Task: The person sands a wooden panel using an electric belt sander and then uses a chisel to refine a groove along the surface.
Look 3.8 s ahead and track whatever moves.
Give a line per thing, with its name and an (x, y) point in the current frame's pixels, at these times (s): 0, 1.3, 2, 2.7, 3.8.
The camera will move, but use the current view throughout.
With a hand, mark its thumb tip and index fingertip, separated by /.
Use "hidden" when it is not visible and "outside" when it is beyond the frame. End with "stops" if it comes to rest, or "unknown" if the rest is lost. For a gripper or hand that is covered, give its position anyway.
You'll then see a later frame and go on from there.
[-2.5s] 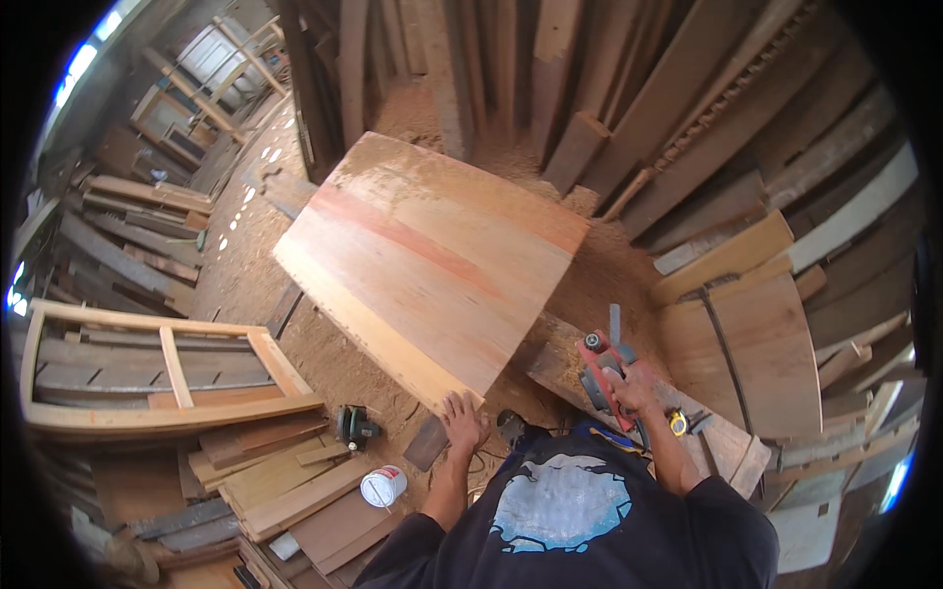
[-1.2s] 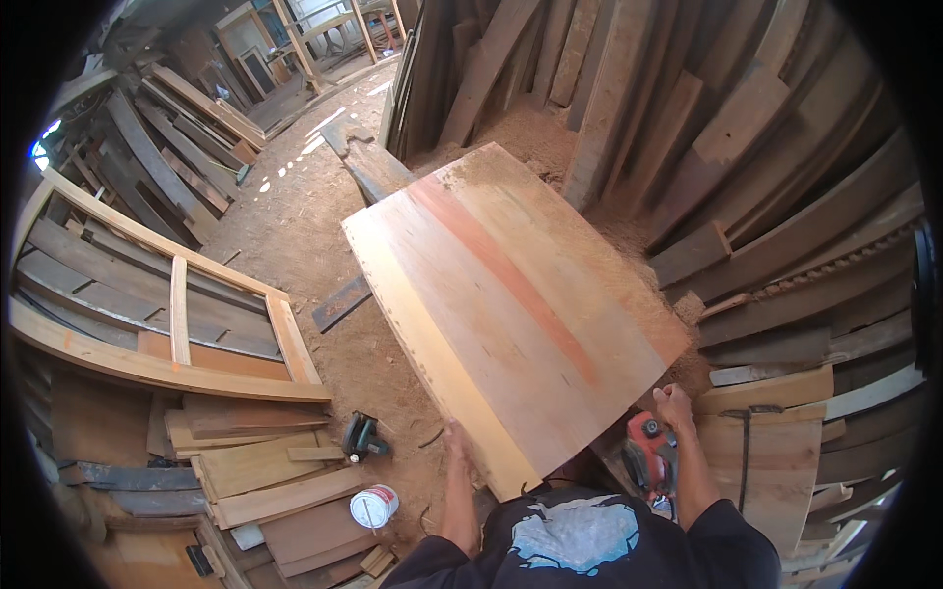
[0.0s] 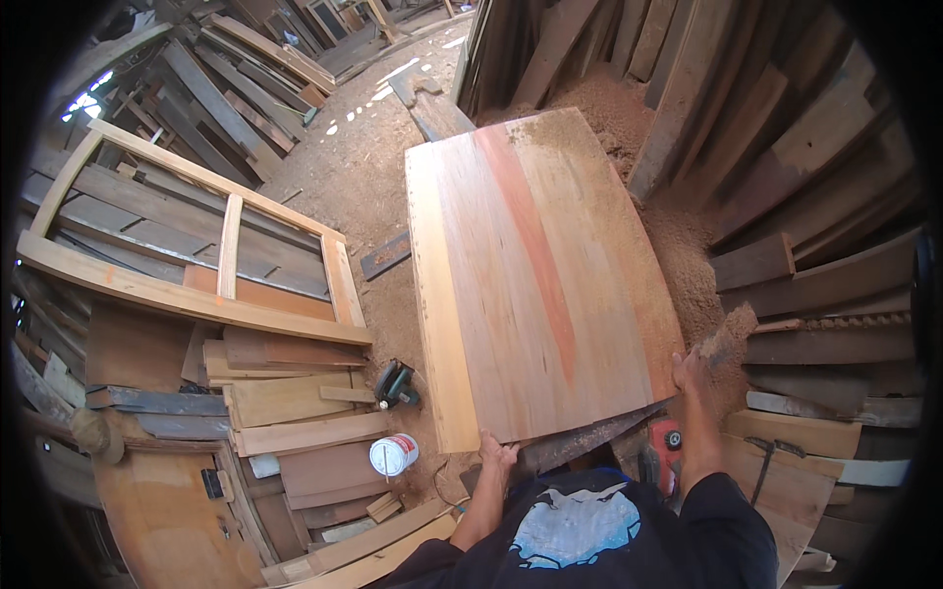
large striped wooden panel: (538, 272) (472, 287) (469, 301) (466, 333) (560, 324)
left hand: (480, 430)/(495, 425) (457, 439)/(476, 430) (425, 464)/(439, 456) (410, 509)/(420, 502) (386, 422)/(397, 427)
right hand: (677, 354)/(696, 348) (555, 384)/(546, 398) (560, 326)/(559, 333) (582, 285)/(574, 287) (673, 384)/(660, 386)

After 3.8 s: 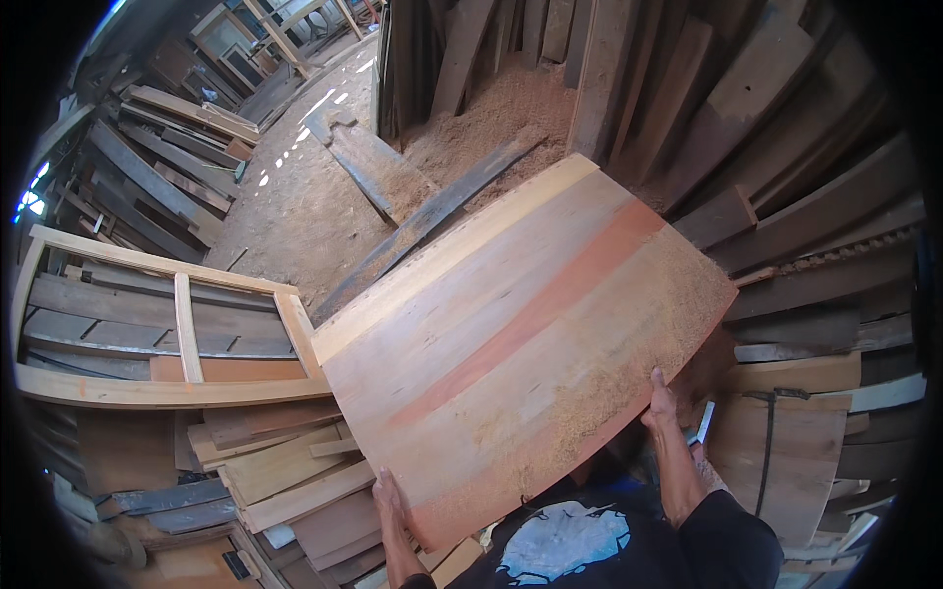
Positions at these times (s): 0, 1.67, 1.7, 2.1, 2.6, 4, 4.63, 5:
large striped wooden panel: (523, 342) (521, 337) (526, 336) (632, 333) (633, 313) (593, 353) (526, 340) (539, 341)
red electric sander/planer: hidden (696, 468) (700, 473) (773, 534) (739, 578) (726, 516) (729, 495) (729, 495)
left hand: (380, 471)/(393, 472) (428, 413)/(403, 417) (438, 407)/(412, 409) (592, 401)/(571, 368) (591, 395)/(586, 359) (681, 457)/(691, 426) (433, 483)/(410, 498) (404, 484)/(390, 499)
right hand: (656, 369)/(643, 372) (671, 481)/(679, 465) (673, 483)/(680, 468) (740, 531)/(744, 527) (719, 576)/(722, 572) (710, 538)/(712, 532) (716, 412)/(718, 404) (689, 351)/(691, 341)

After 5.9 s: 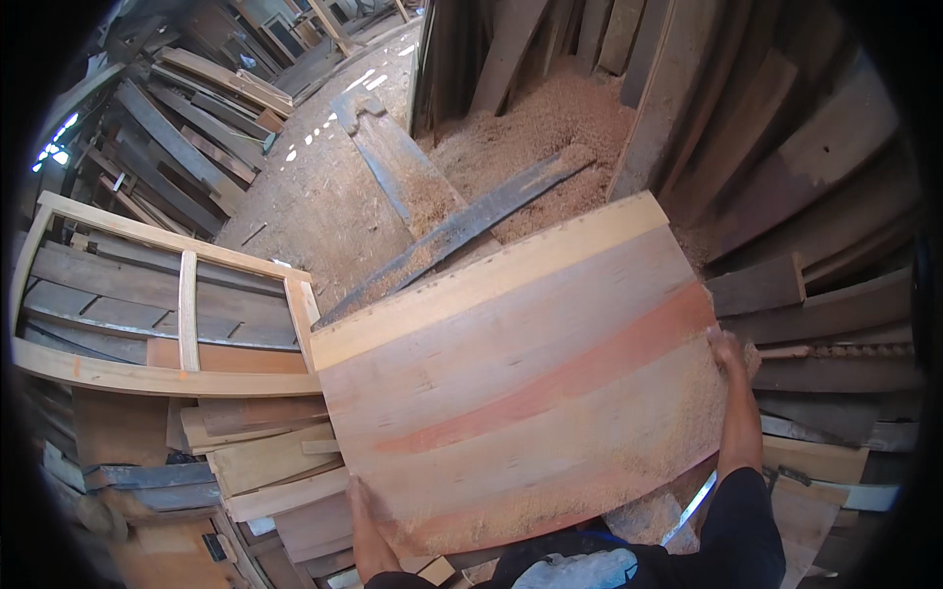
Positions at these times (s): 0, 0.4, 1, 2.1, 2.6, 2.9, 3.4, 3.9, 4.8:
large striped wooden panel: (528, 390) (538, 421) (546, 416) (533, 381) (533, 350) (533, 350) (533, 350) (533, 350) (522, 355)
left hand: (344, 470)/(361, 473) (338, 470)/(355, 479) (343, 408)/(344, 418) (397, 456)/(409, 446) (468, 419)/(441, 403) (637, 513)/(650, 483) (452, 434)/(433, 412) (593, 499)/(594, 469) (477, 448)/(484, 438)
right hand: (710, 330)/(714, 338) (733, 380)/(737, 390) (745, 433)/(739, 441) (707, 454)/(705, 459) (686, 469)/(687, 468) (670, 489)/(674, 486) (670, 482)/(680, 472) (658, 477)/(668, 472) (680, 417)/(689, 412)

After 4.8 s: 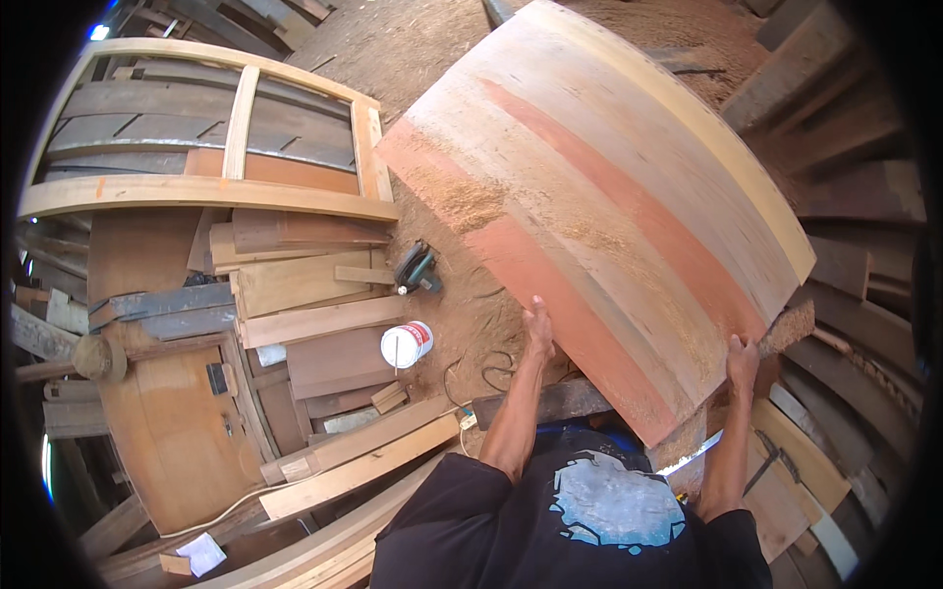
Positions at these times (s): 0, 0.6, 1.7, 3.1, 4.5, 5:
large striped wooden panel: (604, 214) (591, 202) (577, 222) (609, 235) (612, 243) (612, 243)
left hand: (535, 297)/(541, 289) (471, 257)/(478, 256) (443, 260)/(442, 260) (481, 174)/(455, 156) (516, 395)/(479, 380) (585, 429)/(568, 401)
right hand: (734, 337)/(740, 337) (764, 245)/(776, 239) (712, 198)/(723, 202) (715, 280)/(736, 264) (641, 376)/(662, 347) (643, 389)/(661, 350)

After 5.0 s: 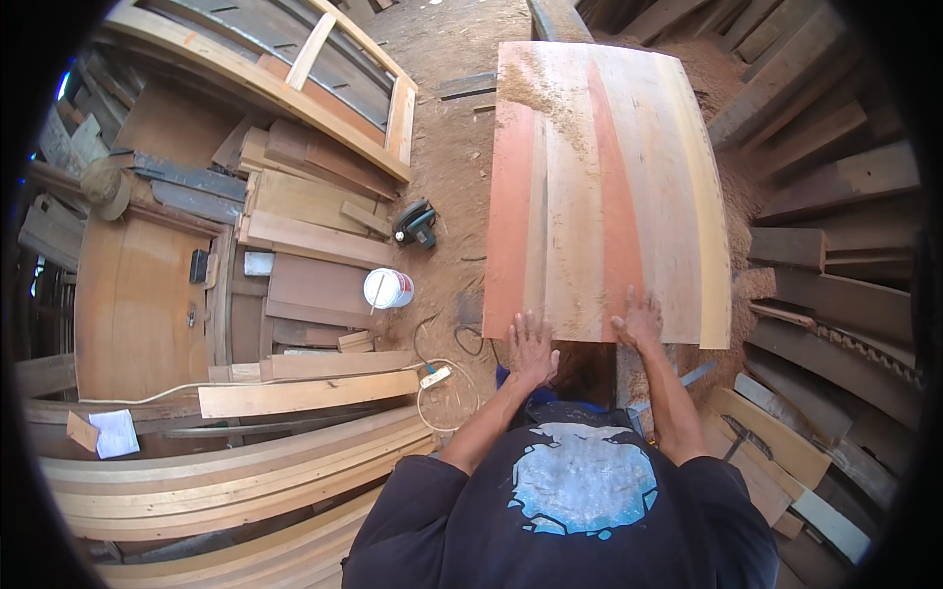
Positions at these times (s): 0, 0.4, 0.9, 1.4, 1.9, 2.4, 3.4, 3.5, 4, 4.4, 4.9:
left hand: (555, 353)/(543, 319) (534, 379)/(531, 346) (456, 470)/(453, 474) (465, 455)/(466, 457) (490, 443)/(493, 451) (496, 434)/(502, 443) (541, 340)/(521, 307) (556, 324)/(534, 289) (542, 280)/(521, 249) (558, 313)/(552, 281) (556, 355)/(550, 321)
right hand: (614, 320)/(632, 286) (621, 319)/(635, 281) (562, 392)/(572, 388) (548, 332)/(561, 303) (553, 276)/(562, 242) (564, 266)/(571, 226) (566, 281)/(567, 244) (584, 271)/(593, 240) (610, 273)/(625, 248) (611, 275)/(626, 248) (623, 260)/(637, 241)

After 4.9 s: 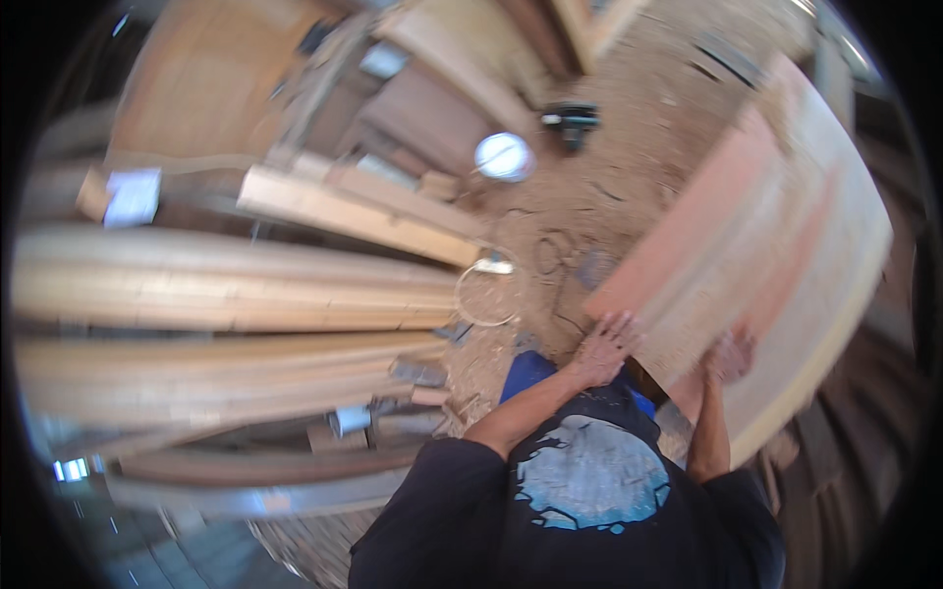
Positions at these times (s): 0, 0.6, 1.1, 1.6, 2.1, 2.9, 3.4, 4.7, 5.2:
dark-handled chisel: hidden hidden hidden (320, 414) (329, 411) (334, 442) (356, 408) (470, 342) (644, 262)
left hand: (622, 362)/(642, 333) (497, 389)/(500, 393) (484, 420)/(484, 419) (363, 422)/(361, 426) (344, 407)/(331, 408) (344, 443)/(344, 445) (374, 432)/(377, 429) (442, 322)/(465, 264) (636, 198)/(638, 196)
right hand: (729, 332)/(750, 328) (586, 256)/(591, 235) (325, 352)/(320, 332) (225, 404)/(208, 383) (237, 397)/(216, 384) (255, 384)/(240, 374) (362, 413)/(377, 402) (478, 360)/(485, 363) (613, 325)/(634, 305)

